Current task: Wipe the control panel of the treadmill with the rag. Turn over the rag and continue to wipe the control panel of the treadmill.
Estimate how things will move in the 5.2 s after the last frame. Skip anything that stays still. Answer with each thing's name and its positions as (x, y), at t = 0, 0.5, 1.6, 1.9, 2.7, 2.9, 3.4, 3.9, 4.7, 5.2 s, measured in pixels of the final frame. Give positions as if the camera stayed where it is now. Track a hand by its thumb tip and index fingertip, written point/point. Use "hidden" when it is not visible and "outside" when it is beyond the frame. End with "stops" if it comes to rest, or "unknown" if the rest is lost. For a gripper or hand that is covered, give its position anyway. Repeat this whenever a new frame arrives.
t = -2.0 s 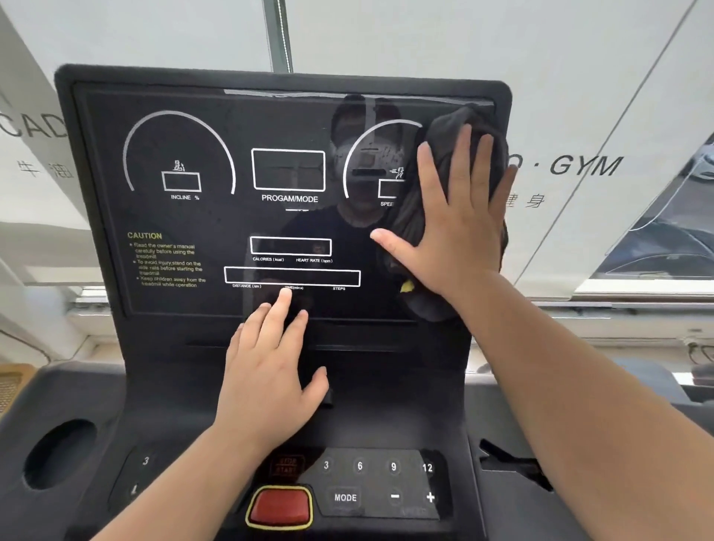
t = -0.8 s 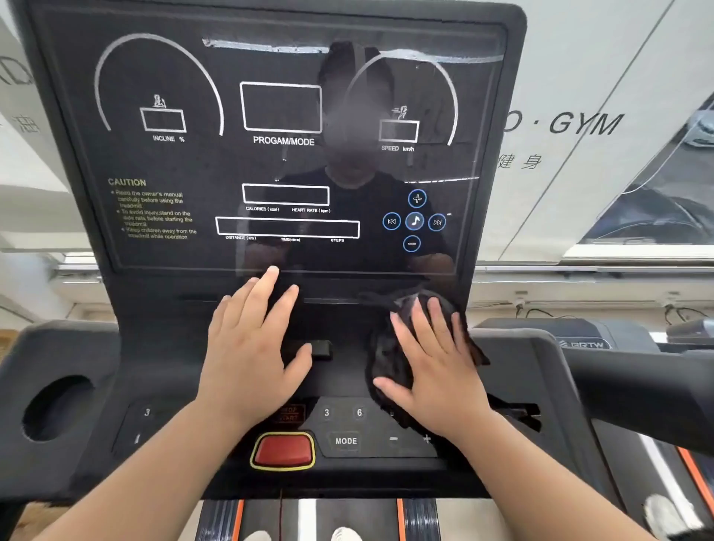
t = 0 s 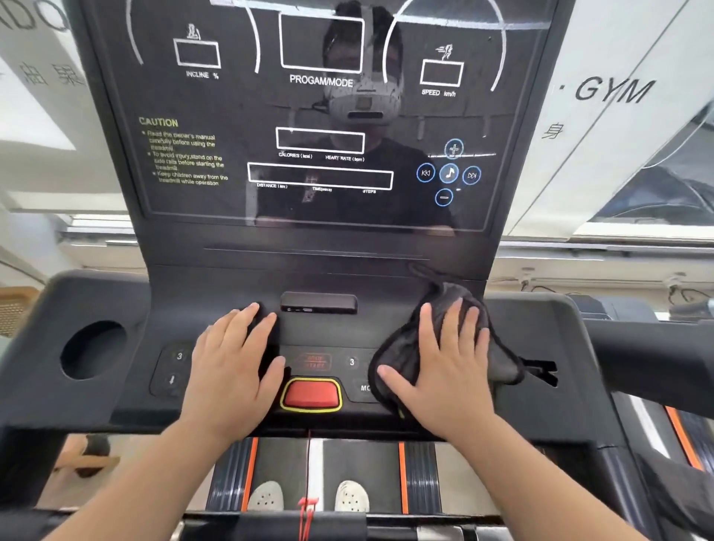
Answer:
yellow and dark gray rag: (441, 351) (466, 363) (248, 367) (266, 362) (238, 360) (194, 359) (200, 382) (179, 385) (179, 392) (207, 385)
left hand: (278, 356)/(267, 324) (276, 360)/(267, 330) (139, 350)/(165, 329) (120, 346)/(154, 327) (125, 334)/(148, 323) (117, 334)/(132, 316) (186, 348)/(183, 293) (141, 318)/(118, 314) (126, 450)/(127, 427) (194, 341)/(205, 300)
right hand: (383, 365)/(423, 310) (417, 364)/(447, 315) (182, 398)/(211, 331) (215, 370)/(264, 321) (206, 363)/(237, 311) (157, 372)/(198, 317) (219, 351)/(244, 324) (256, 345)/(259, 341) (198, 451)/(238, 433) (254, 336)/(261, 332)

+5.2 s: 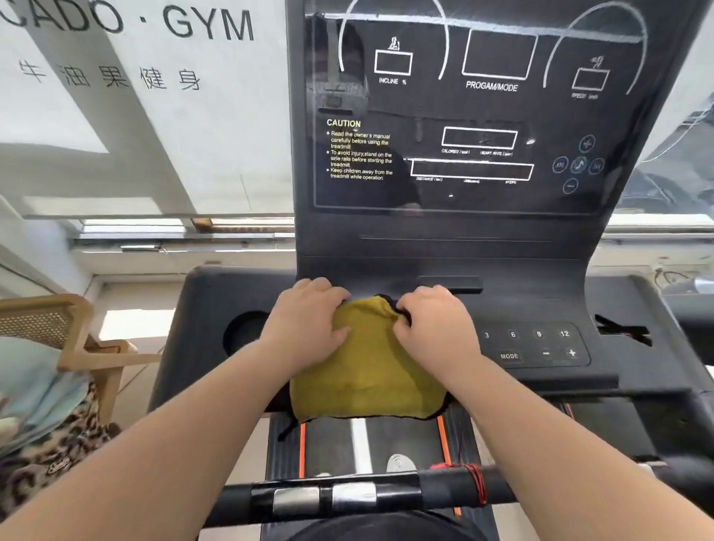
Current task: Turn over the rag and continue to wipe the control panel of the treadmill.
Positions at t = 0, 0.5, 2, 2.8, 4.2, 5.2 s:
yellow and dark gray rag: (366, 363) (370, 350) (348, 354) (414, 361) (574, 346) (578, 223)
left hand: (355, 322)/(350, 286) (345, 299)/(341, 287) (288, 327)/(291, 303) (298, 331)/(300, 310) (451, 337)/(431, 309) (489, 261)/(480, 216)
right hand: (403, 316)/(402, 314) (416, 273)/(405, 272) (298, 390)/(291, 336) (370, 388)/(386, 331) (529, 333)/(554, 298) (538, 224)/(550, 170)

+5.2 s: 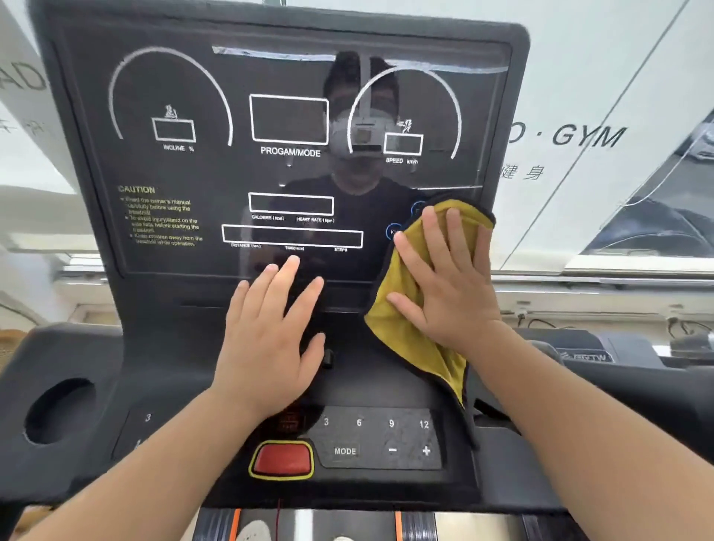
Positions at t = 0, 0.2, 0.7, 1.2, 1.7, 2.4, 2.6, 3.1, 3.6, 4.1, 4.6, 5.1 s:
yellow and dark gray rag: (433, 292) (434, 303) (443, 149) (440, 203) (412, 259) (400, 233) (406, 259) (386, 203) (402, 127) (346, 249) (263, 122) (293, 165)
left hand: (315, 336)/(310, 284) (322, 317)/(317, 264) (323, 309)/(316, 269) (318, 307)/(311, 265) (300, 319)/(294, 278) (290, 315)/(291, 280) (289, 321)/(289, 284) (287, 328)/(289, 290) (250, 316)/(241, 269) (229, 321)/(227, 280) (176, 306)/(178, 263) (122, 277)/(125, 228)
right hand: (389, 292)/(400, 232) (389, 318)/(377, 263) (378, 193)/(388, 86) (388, 231)/(382, 150) (360, 294)/(331, 238) (344, 263)/(324, 196) (362, 283)/(332, 230) (327, 242)/(312, 157) (326, 161)/(337, 46) (296, 286)/(276, 218) (195, 115)/(243, 13) (247, 135)/(296, 59)

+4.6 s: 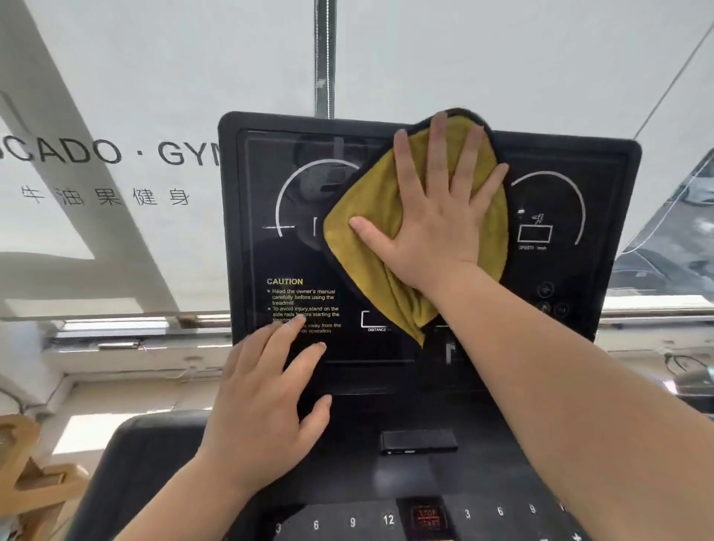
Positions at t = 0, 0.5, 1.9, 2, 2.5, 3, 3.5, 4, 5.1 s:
yellow and dark gray rag: (418, 220) (443, 256) (333, 297) (365, 298) (307, 237) (376, 216) (309, 372) (350, 373) (380, 432)
left hand: (323, 400)/(313, 352) (271, 373)/(262, 319) (224, 365)/(202, 353) (222, 364)/(203, 352) (206, 361)/(197, 347) (208, 376)/(209, 355) (220, 381)/(221, 362) (235, 406)/(240, 365) (293, 461)/(290, 396)
right hand: (354, 214)/(407, 131) (396, 230)/(445, 165) (282, 305)/(264, 248) (314, 305)/(296, 250) (241, 262)/(236, 174) (309, 220)/(339, 130) (256, 399)/(244, 335) (294, 403)/(295, 332) (318, 444)/(341, 382)

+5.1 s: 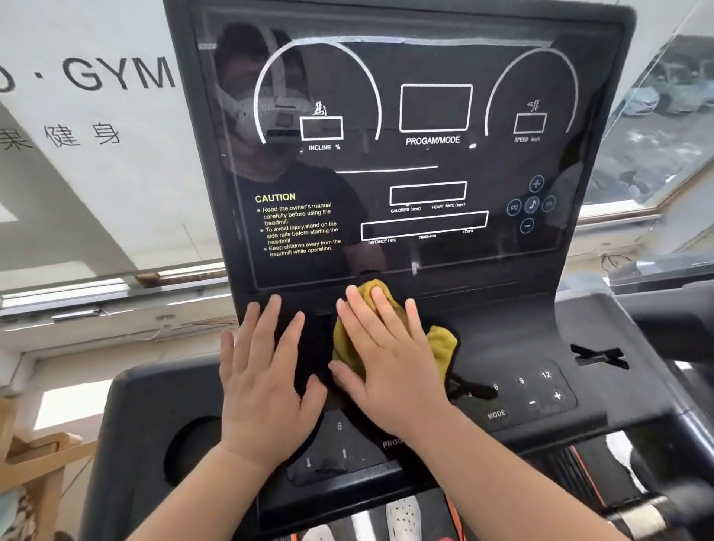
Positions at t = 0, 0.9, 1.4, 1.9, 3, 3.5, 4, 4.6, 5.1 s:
yellow and dark gray rag: (390, 338) (460, 305) (402, 267) (368, 208) (509, 371) (565, 403) (492, 434) (455, 423) (322, 448)
left hand: (312, 376)/(297, 320) (317, 364)/(304, 309) (295, 326)/(264, 269) (287, 334)/(253, 271) (368, 431)/(360, 379) (407, 461)/(382, 422) (407, 488)/(370, 444) (319, 483)/(302, 444) (278, 469)/(279, 433)
right hand: (333, 358)/(345, 300) (433, 276)/(468, 235) (347, 284)/(353, 219) (295, 213)/(330, 130) (499, 372)/(503, 318) (554, 434)/(530, 363) (472, 472)/(447, 403) (409, 437)/(417, 377) (291, 501)/(288, 428)

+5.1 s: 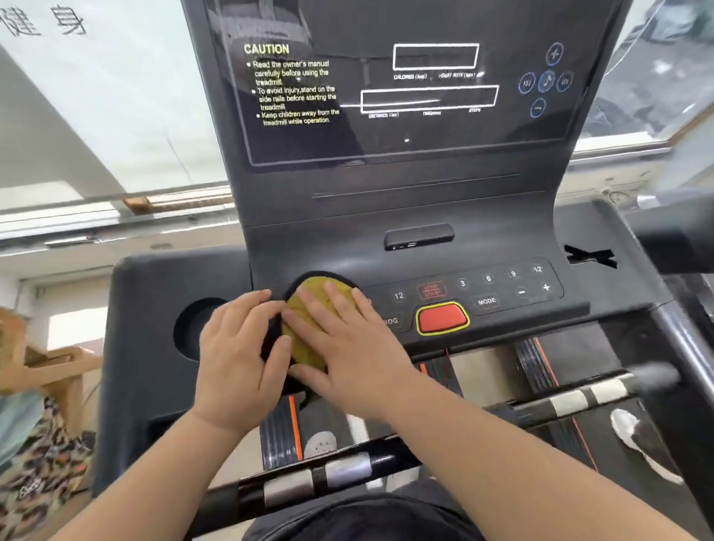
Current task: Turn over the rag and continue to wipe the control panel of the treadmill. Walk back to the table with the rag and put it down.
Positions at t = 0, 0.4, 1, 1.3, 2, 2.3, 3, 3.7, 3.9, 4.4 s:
yellow and dark gray rag: (321, 323) (502, 322) (537, 324) (608, 346) outside outside outside hidden hidden hidden
left hand: (281, 334)/(280, 310) (376, 331)/(370, 306) (509, 327)/(494, 321) (585, 332)/(604, 335) outside outside outside unknown
right hand: (294, 363)/(289, 308) (487, 298)/(510, 270) (557, 298)/(544, 292) (638, 352)/(611, 345) outside outside outside unknown

